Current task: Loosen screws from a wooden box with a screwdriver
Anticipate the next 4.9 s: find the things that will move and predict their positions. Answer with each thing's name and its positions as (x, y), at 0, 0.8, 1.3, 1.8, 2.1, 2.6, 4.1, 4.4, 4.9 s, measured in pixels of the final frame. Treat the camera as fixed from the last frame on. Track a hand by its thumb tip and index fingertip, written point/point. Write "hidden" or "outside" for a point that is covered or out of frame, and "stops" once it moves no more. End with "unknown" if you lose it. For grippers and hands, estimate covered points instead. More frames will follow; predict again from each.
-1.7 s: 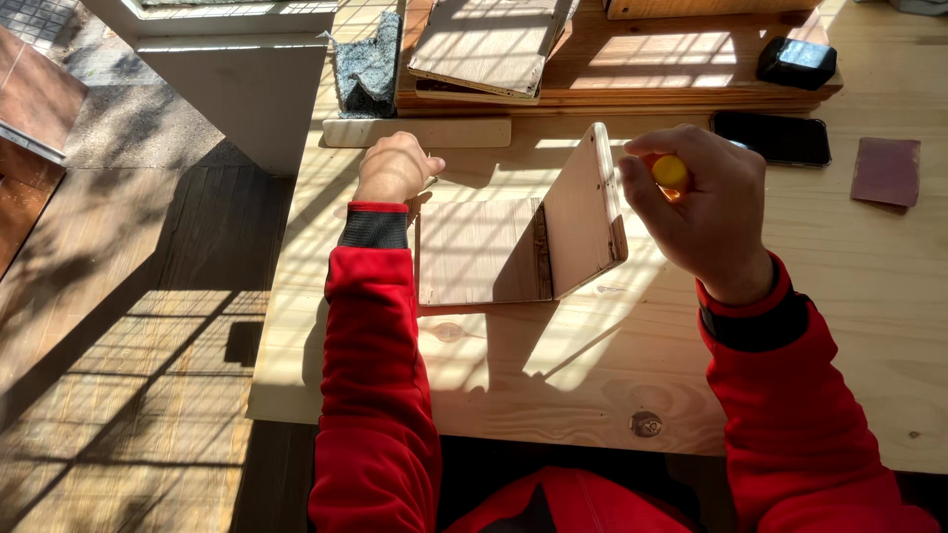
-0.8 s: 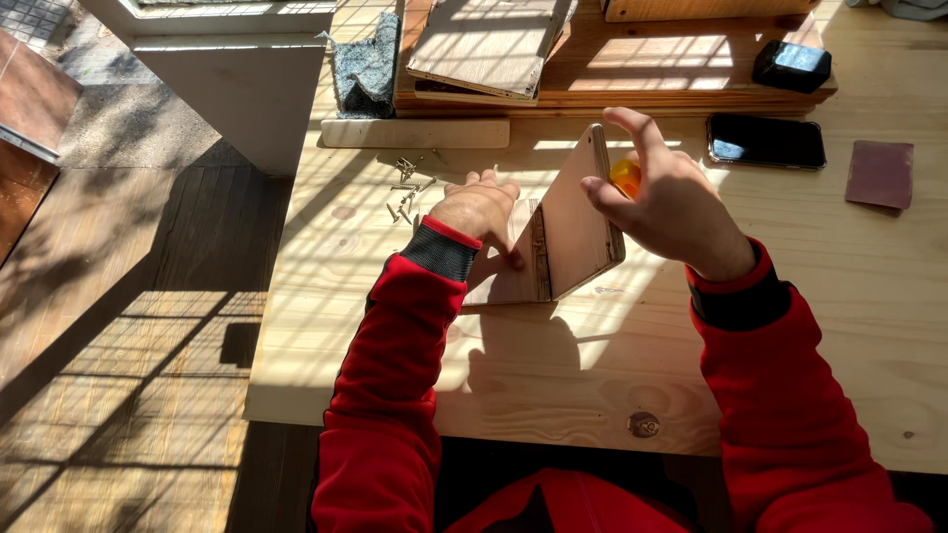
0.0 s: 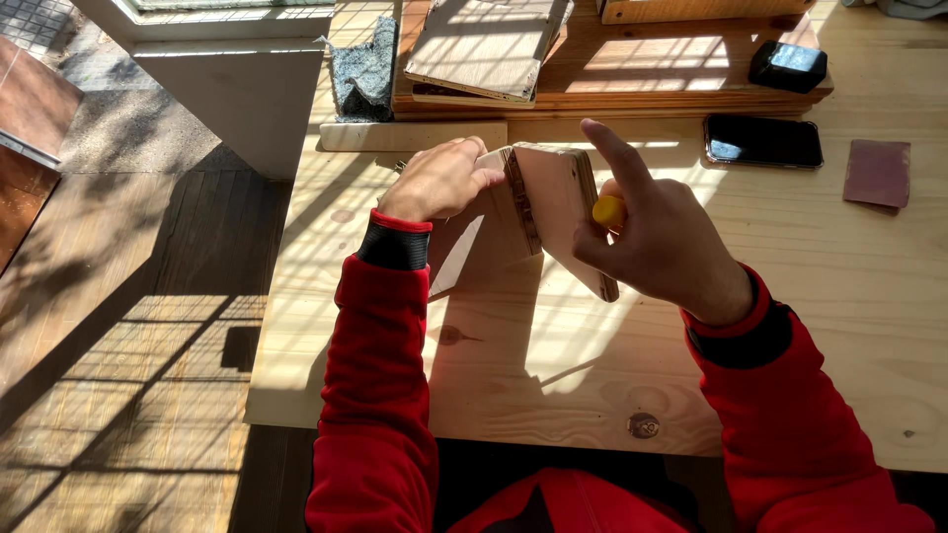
yellow-handled screwdriver: (607, 212) (610, 253) (671, 167) (656, 144) (653, 144) (651, 144) (645, 173) (651, 173) (668, 223)
L-shaped partial wooden box: (526, 215) (518, 236) (519, 237) stops
left hand: (500, 174)/(473, 174) (501, 185)/(497, 165) (538, 165)/(530, 169) (541, 167)/(534, 172) (541, 167)/(536, 173) (541, 168)/(534, 172) (544, 164)/(542, 172) stops
right hand: (591, 230)/(588, 127) (583, 266)/(545, 234) (757, 64)/(734, 106) (747, 71)/(737, 106) (744, 72)/(733, 110) (744, 79)/(730, 111) (728, 163)/(714, 152) stops

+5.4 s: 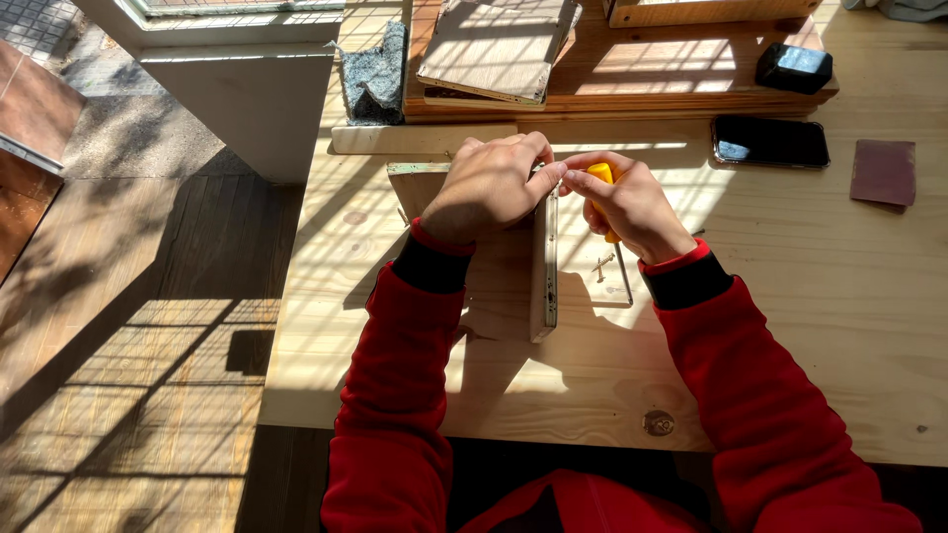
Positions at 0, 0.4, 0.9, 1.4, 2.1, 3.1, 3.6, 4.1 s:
yellow-handled screwdriver: (610, 230) (601, 226) (588, 179) (602, 174) (627, 174) (644, 194) stops
small metal screw: (561, 178) (562, 179) (563, 180) (565, 181) hidden (594, 245) stops
right hand: (566, 174)/(566, 163) (560, 174)/(560, 169) (562, 176)/(563, 175) (573, 180)/(568, 172) (613, 187)/(618, 168) (709, 172)/(697, 174) stops

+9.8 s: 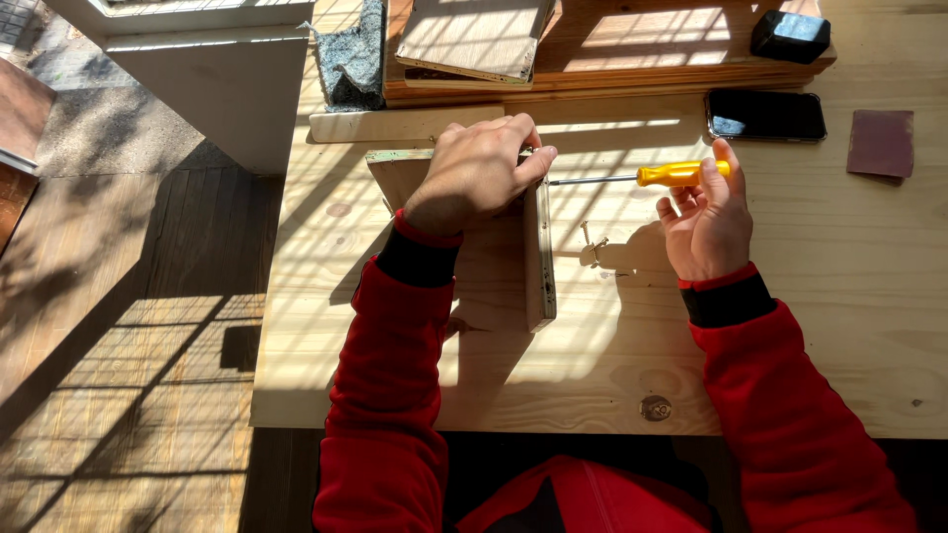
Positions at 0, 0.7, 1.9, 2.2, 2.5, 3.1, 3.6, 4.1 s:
yellow-handled screwdriver: (644, 176) (643, 179) (612, 247) (598, 244) (596, 242) (598, 243) stops
right hand: (709, 164)/(724, 140) (712, 165)/(726, 142) (563, 196)/(558, 177) (552, 184)/(548, 184) (549, 191)/(549, 185) (552, 193)/(553, 188) (554, 192)/(551, 184) (559, 191)/(557, 191)

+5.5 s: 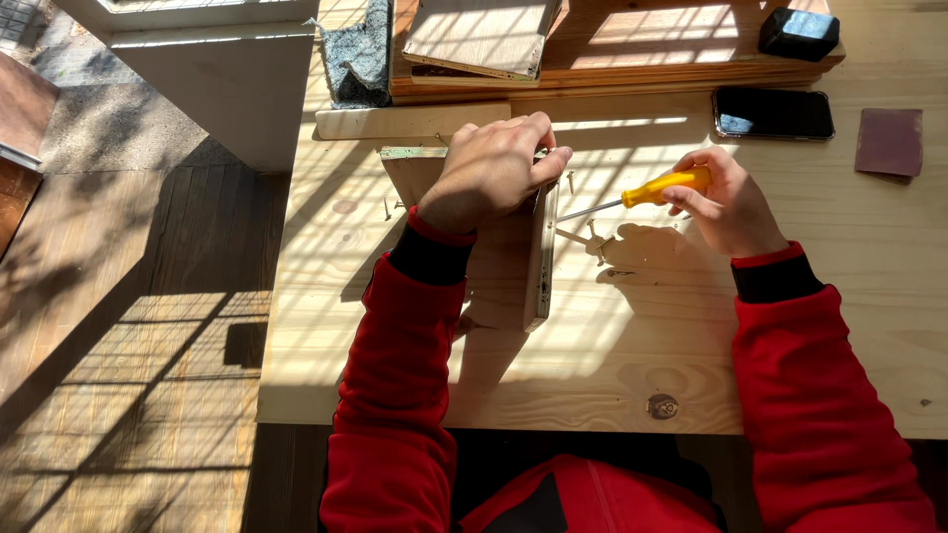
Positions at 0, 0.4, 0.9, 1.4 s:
right hand: (669, 191)/(681, 173) (665, 221)/(662, 199) (662, 218)/(658, 199) (667, 216)/(653, 198)

